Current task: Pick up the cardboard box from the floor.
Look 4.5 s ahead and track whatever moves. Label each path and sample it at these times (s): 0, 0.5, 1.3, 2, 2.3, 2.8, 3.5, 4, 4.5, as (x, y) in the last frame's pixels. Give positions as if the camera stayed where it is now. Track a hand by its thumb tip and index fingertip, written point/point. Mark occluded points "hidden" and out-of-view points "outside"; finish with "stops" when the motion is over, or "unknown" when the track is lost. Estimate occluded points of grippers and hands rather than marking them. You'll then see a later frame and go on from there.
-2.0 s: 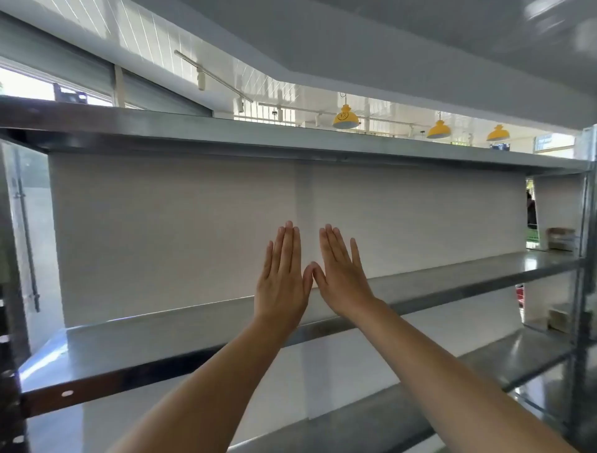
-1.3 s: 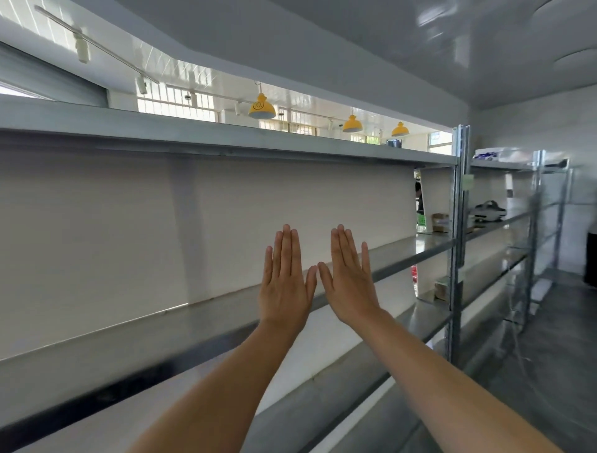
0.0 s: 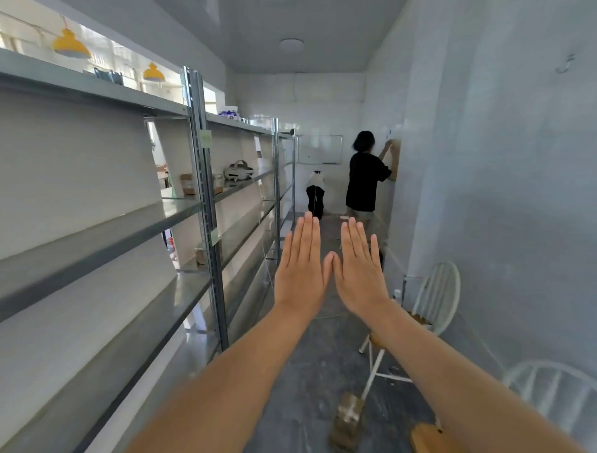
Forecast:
left hand: (328, 252)/(308, 221) (326, 233)/(313, 206) (326, 239)/(317, 218) (365, 228)/(356, 209) (371, 231)/(362, 214) (359, 227)/(350, 212) (343, 229)/(337, 216) (343, 236)/(338, 224) (350, 240)/(345, 229)
right hand: (336, 253)/(348, 223) (334, 233)/(349, 211) (332, 238)/(345, 222) (370, 224)/(378, 212) (376, 229)/(382, 215) (364, 226)/(370, 214) (346, 229)/(354, 219) (347, 236)/(355, 227) (353, 238)/(360, 231)

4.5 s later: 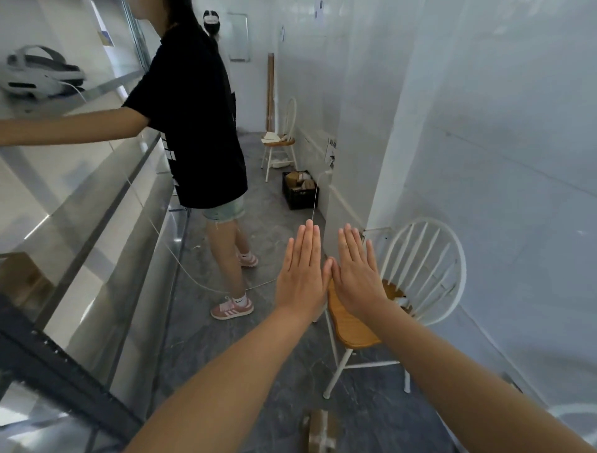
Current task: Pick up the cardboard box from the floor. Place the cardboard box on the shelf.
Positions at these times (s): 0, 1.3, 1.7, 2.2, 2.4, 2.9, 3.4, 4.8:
small taped cardboard box with green note and shipping label: (323, 431) (323, 431) (323, 431) (323, 431) (322, 432) (323, 430) (294, 377) outside
left hand: (327, 259)/(311, 229) (330, 324)/(315, 309) (314, 368)/(304, 354) (302, 426)/(294, 416) (306, 428)/(303, 431) (304, 420)/(314, 430) (276, 371)/(282, 384) outside
right hand: (336, 258)/(344, 230) (336, 325)/(341, 309) (331, 369)/(337, 355) (337, 415)/(344, 409) (336, 425)/(338, 431) (335, 416)/(330, 427) (310, 359)/(308, 370) (67, 137)/(37, 164)

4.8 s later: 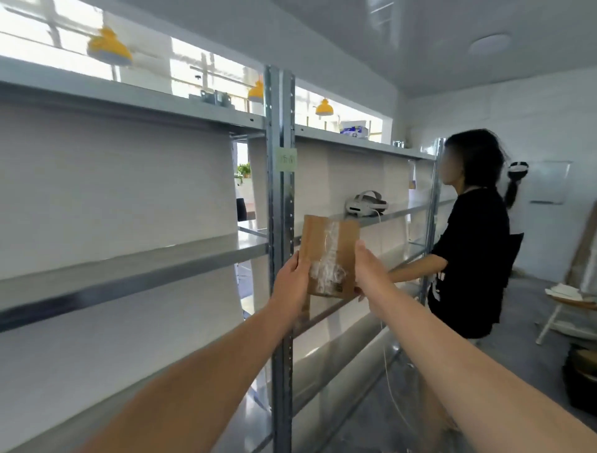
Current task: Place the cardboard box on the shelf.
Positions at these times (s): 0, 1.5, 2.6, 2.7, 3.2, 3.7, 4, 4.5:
small taped cardboard box with green note and shipping label: (329, 257) outside outside outside outside outside outside outside
left hand: (308, 255)/(317, 253) outside outside outside outside outside outside outside
right hand: (362, 241)/(346, 249) outside outside outside outside outside outside outside

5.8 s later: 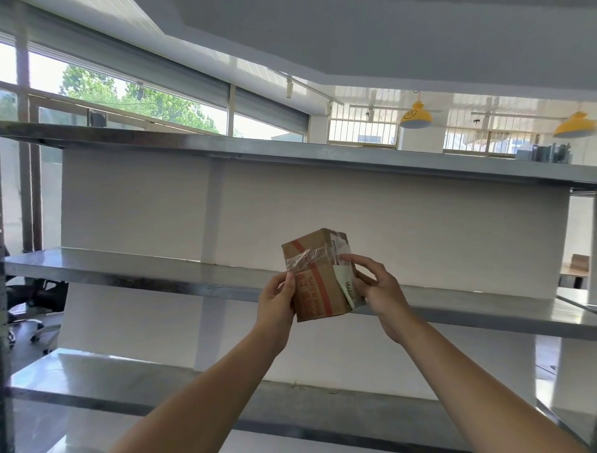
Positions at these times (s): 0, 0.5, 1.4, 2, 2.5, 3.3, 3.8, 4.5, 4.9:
small taped cardboard box with green note and shipping label: (321, 275) (322, 283) (325, 277) (333, 271) (340, 279) (362, 294) (354, 296) (162, 314) outside
left hand: (291, 275)/(302, 278) (281, 287)/(298, 284) (286, 263)/(307, 269) (301, 270)/(284, 260) (296, 271)/(300, 267) (316, 294)/(321, 285) (309, 295)/(317, 286) (90, 324)/(101, 314) outside
right hand: (354, 278)/(342, 258) (347, 270)/(347, 264) (354, 267)/(355, 262) (360, 274)/(374, 268) (386, 278)/(378, 277) (413, 288)/(399, 279) (400, 289)/(387, 280) (219, 296)/(201, 290) (72, 316)/(48, 319)

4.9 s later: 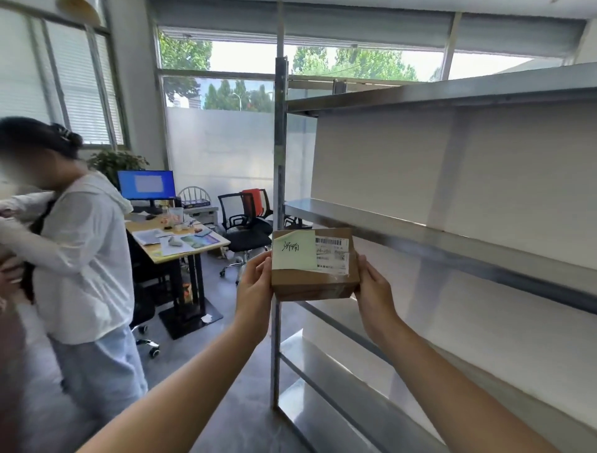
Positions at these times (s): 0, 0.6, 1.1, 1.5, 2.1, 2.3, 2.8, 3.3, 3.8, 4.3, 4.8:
small taped cardboard box with green note and shipping label: (314, 263) (263, 256) (257, 251) (249, 254) (222, 243) (218, 246) (224, 244) (237, 244) (244, 245) (248, 246) (258, 253)
left hand: (269, 260)/(275, 254) (229, 258)/(233, 251) (230, 253)/(231, 248) (224, 255)/(226, 250) (200, 243)/(203, 240) (197, 247)/(201, 243) (206, 245)/(209, 242) (220, 245)/(224, 243) (230, 247)/(233, 242) (240, 247)/(244, 245) (254, 254)/(259, 253)
right hand: (361, 257)/(342, 255) (296, 249)/(286, 248) (283, 244)/(275, 243) (275, 248)/(267, 248) (247, 241)/(241, 241) (243, 245)/(240, 245) (248, 245)/(245, 243) (257, 244)/(254, 243) (264, 247)/(260, 247) (270, 251)/(266, 253) (279, 263)/(278, 262)

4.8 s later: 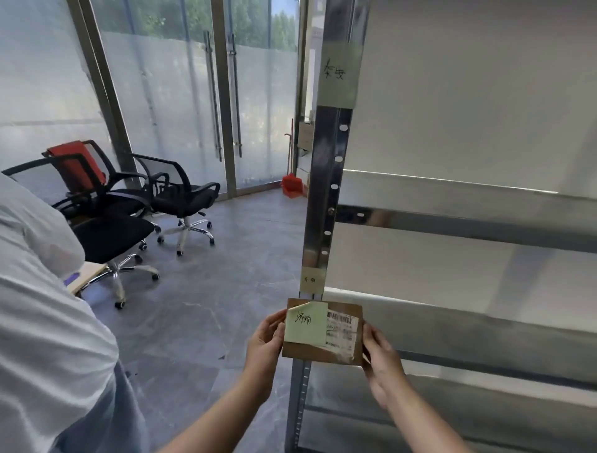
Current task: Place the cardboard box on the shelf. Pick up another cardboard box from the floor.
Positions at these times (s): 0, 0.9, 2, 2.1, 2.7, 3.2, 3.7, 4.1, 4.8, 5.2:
small taped cardboard box with green note and shipping label: (323, 332) (335, 340) (376, 322) (374, 321) (367, 323) (366, 320) (366, 315) stops
left hand: (283, 324)/(289, 314) (295, 332)/(300, 322) (350, 308)/(351, 309) (350, 306)/(351, 308) (349, 310)/(351, 308) (349, 300)/(349, 301) (424, 279)/(418, 264) (518, 304)/(512, 275) outside outside
right hand: (365, 328)/(353, 325) (373, 335)/(366, 327) (412, 315)/(405, 306) (411, 312)/(403, 305) (404, 311)/(397, 307) (409, 308)/(397, 305) (447, 286)/(445, 271) (514, 304)/(538, 286) outside outside

